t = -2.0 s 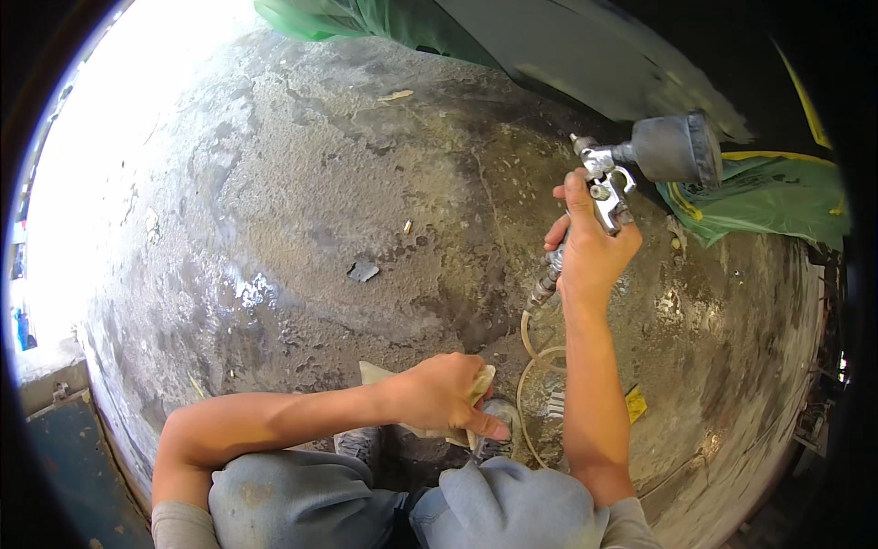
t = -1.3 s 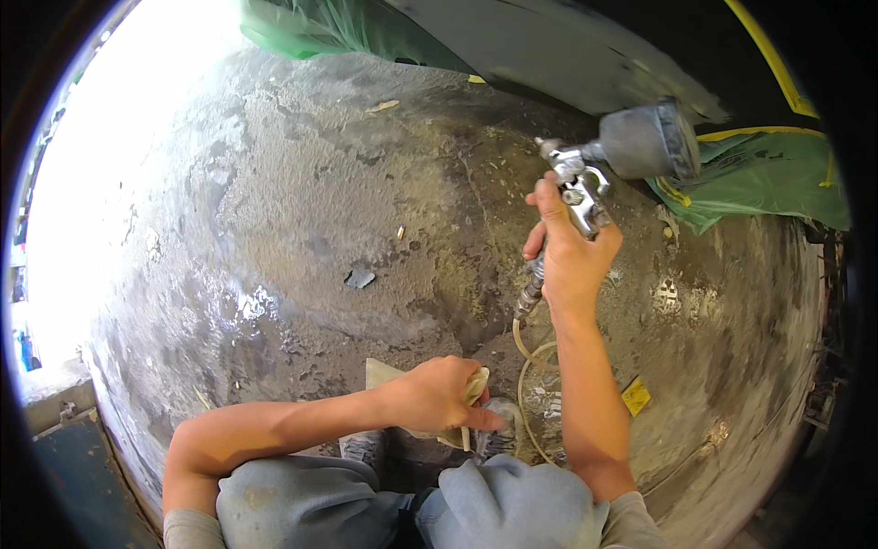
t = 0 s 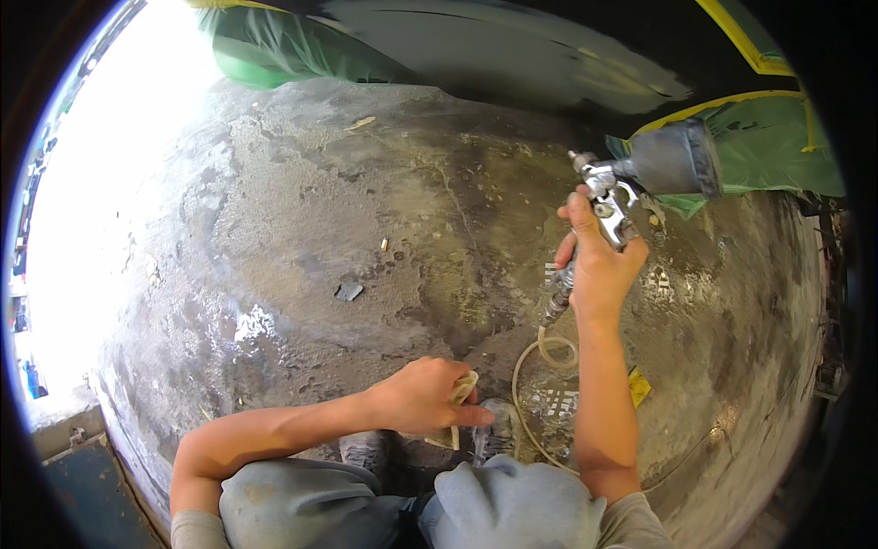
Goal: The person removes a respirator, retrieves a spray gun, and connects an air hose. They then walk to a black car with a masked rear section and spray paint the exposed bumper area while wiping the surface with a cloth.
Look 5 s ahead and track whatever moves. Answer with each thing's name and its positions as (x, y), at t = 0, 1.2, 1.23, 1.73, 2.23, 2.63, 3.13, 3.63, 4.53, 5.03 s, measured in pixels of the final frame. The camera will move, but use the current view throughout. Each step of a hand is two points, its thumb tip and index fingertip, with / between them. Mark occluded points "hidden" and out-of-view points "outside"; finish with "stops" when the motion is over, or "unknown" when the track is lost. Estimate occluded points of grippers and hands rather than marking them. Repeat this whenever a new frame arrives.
metal spray gun with grey cup: (609, 184) (613, 171) (625, 176) (704, 237) (561, 141) (556, 126) (730, 229) (661, 167) (667, 151) (756, 237)
pale yellow cloth: (457, 409) (465, 404) (466, 403) (465, 404) (473, 415) stops
beige air hose: (519, 368) (517, 369) (519, 370) (524, 360) (487, 379) (490, 381) (532, 380) (511, 392) (514, 396) (542, 392)
left hand: (489, 420)/(463, 402) (472, 419)/(473, 405) (474, 418)/(475, 404) (476, 399)/(480, 392) (479, 423)/(480, 414) (479, 419)/(477, 409) (480, 420)/(459, 411) (479, 423)/(475, 412) (481, 419)/(467, 412) (476, 419)/(447, 411)
right hand: (576, 198)/(576, 194) (570, 186)/(569, 182) (588, 189)/(587, 185) (676, 232)/(672, 232) (526, 167)/(530, 167) (520, 155)/(525, 157) (701, 228)/(695, 231) (623, 178)/(623, 181) (633, 170)/(629, 171) (729, 232)/(720, 236)

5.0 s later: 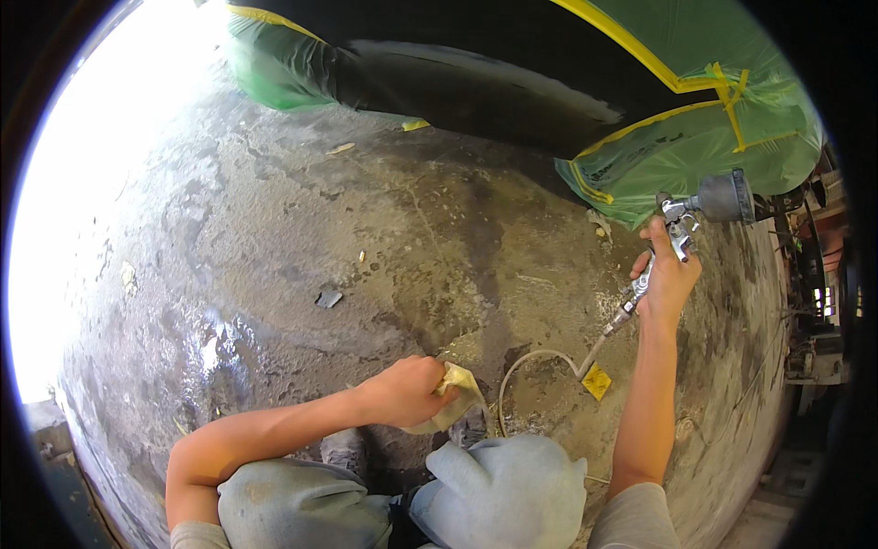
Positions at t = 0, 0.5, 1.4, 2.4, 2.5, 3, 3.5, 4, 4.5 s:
metal spray gun with grey cup: (680, 218) (598, 145) (587, 105) (689, 213) (666, 211) (554, 209) (585, 197) (567, 194) (540, 195)
pale yellow cloth: (454, 395) (458, 390) (461, 389) (434, 393) (437, 383) (431, 402) (449, 380) (449, 348) (434, 351)
beige air hose: (513, 368) (488, 372) (493, 367) (541, 358) (543, 355) (531, 370) (510, 364) (476, 362) (462, 357)
left hand: (458, 397)/(430, 395) (460, 395)/(448, 392) (462, 397)/(449, 394) (440, 387)/(420, 383) (442, 376)/(425, 369) (497, 360)/(450, 368) (498, 332)/(482, 323) (514, 302)/(502, 298) (498, 302)/(484, 301)
right hand: (656, 217)/(651, 223) (571, 159)/(568, 168) (558, 122)/(560, 141) (666, 213)/(657, 221) (646, 220)/(636, 223) (535, 225)/(530, 219) (557, 207)/(555, 202) (540, 206)/(541, 200) (515, 210)/(519, 206)

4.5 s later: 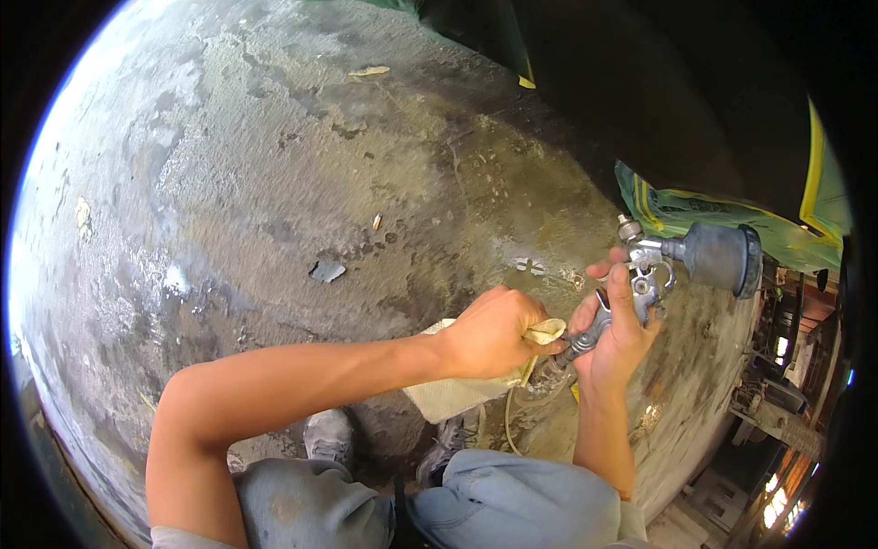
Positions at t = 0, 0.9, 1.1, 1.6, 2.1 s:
metal spray gun with grey cup: (652, 261) (595, 222) (595, 211) (595, 218) (631, 238)
pale yellow cloth: (469, 386) (431, 367) (406, 374) (407, 420) (361, 206)
left hand: (556, 350)/(537, 339) (503, 323)/(478, 325) (469, 322)/(435, 336) (470, 388)/(435, 390) (472, 194)/(459, 117)
right hand: (622, 269)/(618, 252) (563, 228)/(557, 215) (567, 215)/(559, 204) (562, 222)/(555, 211) (594, 239)/(591, 219)

